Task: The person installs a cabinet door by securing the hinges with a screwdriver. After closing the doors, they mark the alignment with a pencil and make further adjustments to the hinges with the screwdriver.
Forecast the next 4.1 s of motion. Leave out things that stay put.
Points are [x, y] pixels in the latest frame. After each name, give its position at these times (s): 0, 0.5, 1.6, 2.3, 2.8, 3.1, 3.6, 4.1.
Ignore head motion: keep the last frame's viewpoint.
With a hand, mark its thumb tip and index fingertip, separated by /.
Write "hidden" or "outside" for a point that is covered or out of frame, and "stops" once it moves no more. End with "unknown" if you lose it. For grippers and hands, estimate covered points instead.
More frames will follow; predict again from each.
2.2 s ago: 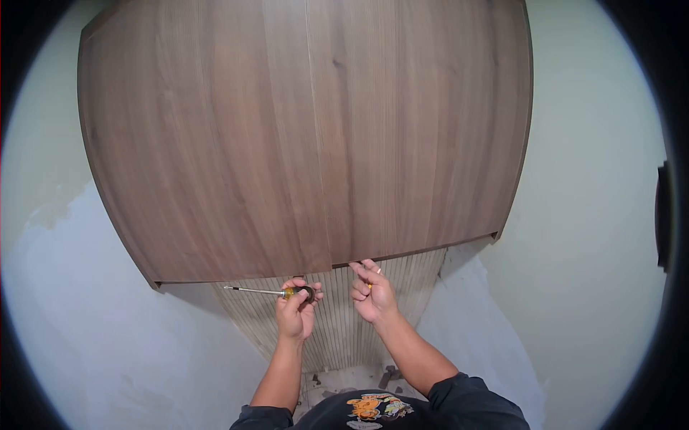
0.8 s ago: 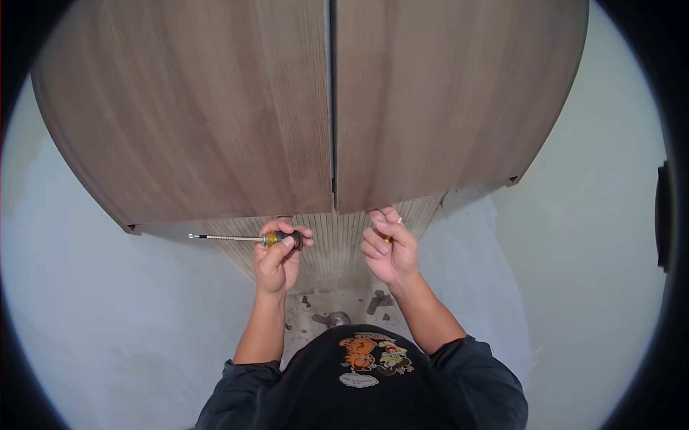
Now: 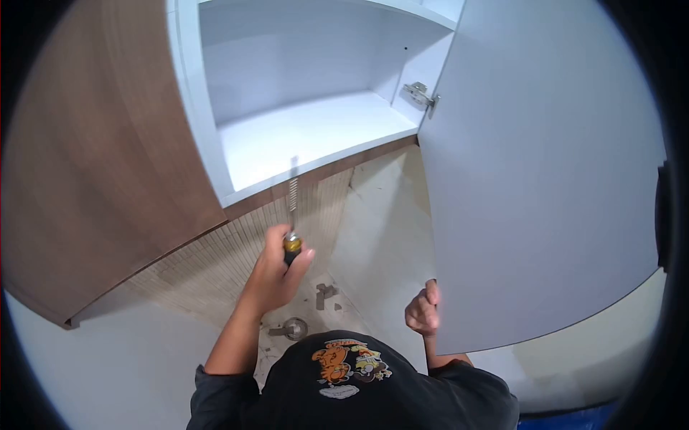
screwdriver with black and yellow handle: [293, 228] [386, 107] [391, 95] [391, 96] [386, 99] [303, 191] [221, 283] [232, 289]
wood-grain cabinet door: [544, 161] [562, 167] [559, 164] [554, 165] [563, 168] [564, 182] [373, 51] [476, 55]
left hand: [305, 253]/[297, 235] [382, 116]/[367, 108] [393, 97]/[380, 104] [389, 101]/[376, 98] [382, 106]/[374, 106] [320, 208]/[318, 196] [246, 274]/[252, 268] [235, 274]/[245, 268]
right hand: [451, 293]/[434, 300] [497, 301]/[490, 296] [504, 296]/[499, 291] [504, 295]/[499, 289] [499, 295]/[496, 290] [462, 298]/[447, 299] [311, 242]/[309, 250] [493, 252]/[489, 244]

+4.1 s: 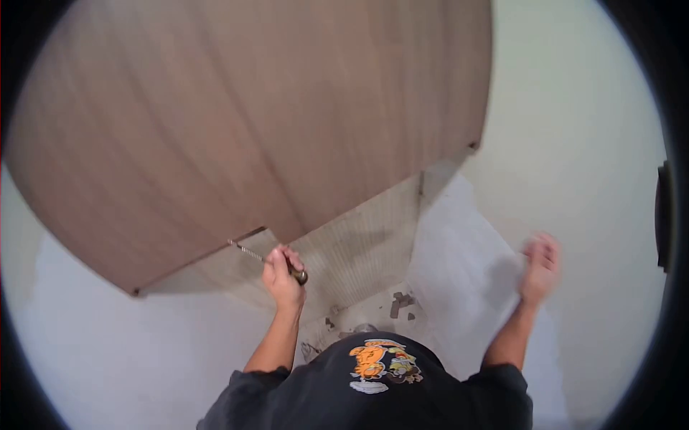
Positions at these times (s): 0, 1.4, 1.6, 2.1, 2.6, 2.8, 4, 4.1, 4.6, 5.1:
screwdriver with black and yellow handle: [271, 263] [270, 259] [267, 261] [268, 261] [268, 261] [271, 262] [272, 263] [272, 262] [267, 262] [280, 294]
short yellow pencil: hidden hidden hidden [620, 291] [584, 267] [556, 256] [374, 196] [371, 204] [356, 237] [344, 263]
wood-grain cabinet door: [350, 81] [350, 81] [350, 81] [350, 81] [350, 81] [350, 81] [326, 1] outside [303, 49] [303, 49]
wood-grain cabinet door: [113, 145] [114, 111] [108, 108] [101, 105] [118, 105] [121, 97] [91, 122] [87, 124] [79, 139] [95, 151]
left hand: [275, 250]/[286, 248] [252, 239]/[260, 242] [254, 240]/[258, 239] [263, 249]/[247, 237] [263, 249]/[247, 235] [266, 247]/[253, 235] [266, 252]/[261, 246] [268, 253]/[260, 248] [268, 251]/[256, 236] [293, 289]/[296, 281]
right hand: [534, 248]/[531, 238] [616, 288]/[626, 283] [618, 293]/[627, 283] [621, 286]/[625, 277] [575, 250]/[580, 244] [430, 240]/[421, 226] [371, 170]/[371, 181] [367, 173]/[369, 181] [350, 195]/[346, 190] [342, 269]/[336, 257]

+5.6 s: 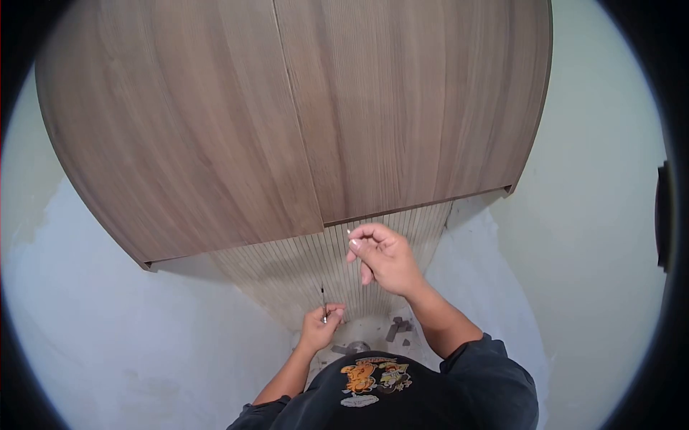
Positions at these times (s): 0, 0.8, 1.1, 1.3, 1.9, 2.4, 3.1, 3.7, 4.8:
screwdriver with black and yellow handle: [324, 314] [308, 364] [304, 362] [306, 360] [307, 361] [310, 360] [308, 358] [308, 361] hidden
short yellow pencil: [352, 239] [313, 108] [314, 129] [308, 107] [332, 250] hidden hidden [338, 223] [313, 71]
left hand: [340, 312]/[343, 308] [314, 366]/[315, 368] [310, 368]/[312, 371] [313, 364]/[314, 369] [314, 365]/[315, 368] [315, 363]/[316, 366] [314, 362]/[316, 366] [313, 365]/[315, 370] [308, 363]/[307, 367]
right hand: [356, 243]/[349, 231] [304, 111]/[308, 93] [307, 127]/[308, 112] [305, 107]/[306, 92] [333, 253]/[330, 240] [325, 217]/[322, 201] [330, 237]/[328, 224] [333, 223]/[334, 214] [311, 70]/[310, 58]

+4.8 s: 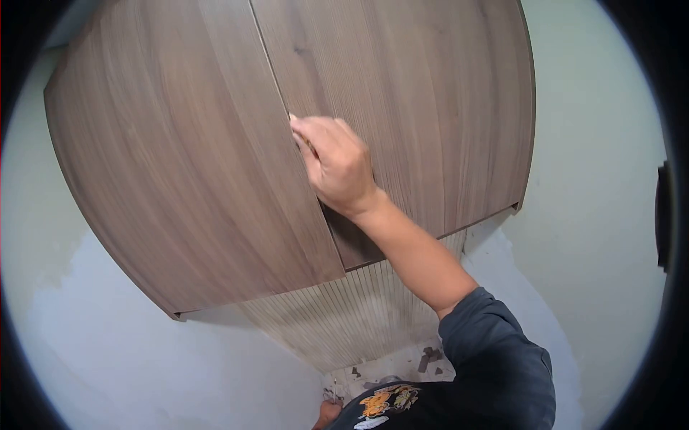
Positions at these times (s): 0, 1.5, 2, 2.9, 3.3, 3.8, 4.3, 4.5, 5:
short yellow pencil: [305, 139] [268, 58] [263, 42] [250, 39] [251, 34] [274, 31] [264, 23] [286, 73] hidden
left hand: [340, 401]/[340, 405] [332, 384]/[331, 389] [332, 382]/[331, 387] [328, 381]/[328, 387] [328, 383]/[328, 389] [333, 387]/[333, 393] [336, 401]/[335, 407] stops
right hand: [303, 137]/[300, 127] [263, 62]/[261, 45] [258, 47]/[255, 31] [247, 44]/[247, 24] [249, 35]/[249, 18] [269, 36]/[267, 20] [261, 32]/[258, 16] [286, 84]/[281, 67] [364, 313]/[359, 303]

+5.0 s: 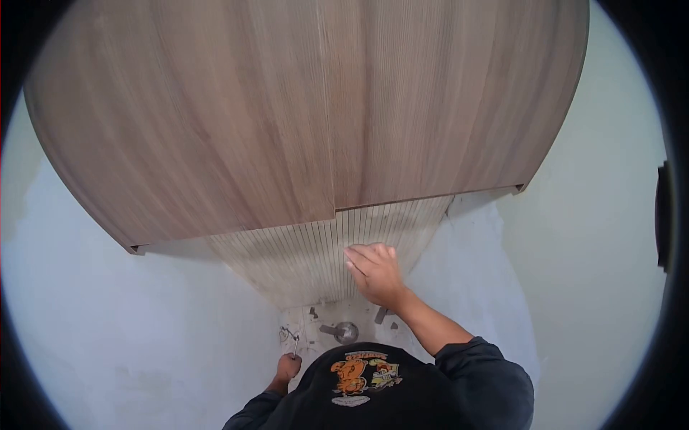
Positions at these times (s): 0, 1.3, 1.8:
screwdriver with black and yellow handle: [294, 354] [267, 270] [276, 287]
wood-grain cabinet door: [458, 75] [475, 80] [475, 74]
left hand: [299, 357]/[297, 362] [272, 257]/[278, 233] [287, 274]/[292, 266]
right hand: [354, 264]/[350, 251] [383, 244]/[389, 233] [379, 233]/[384, 229]

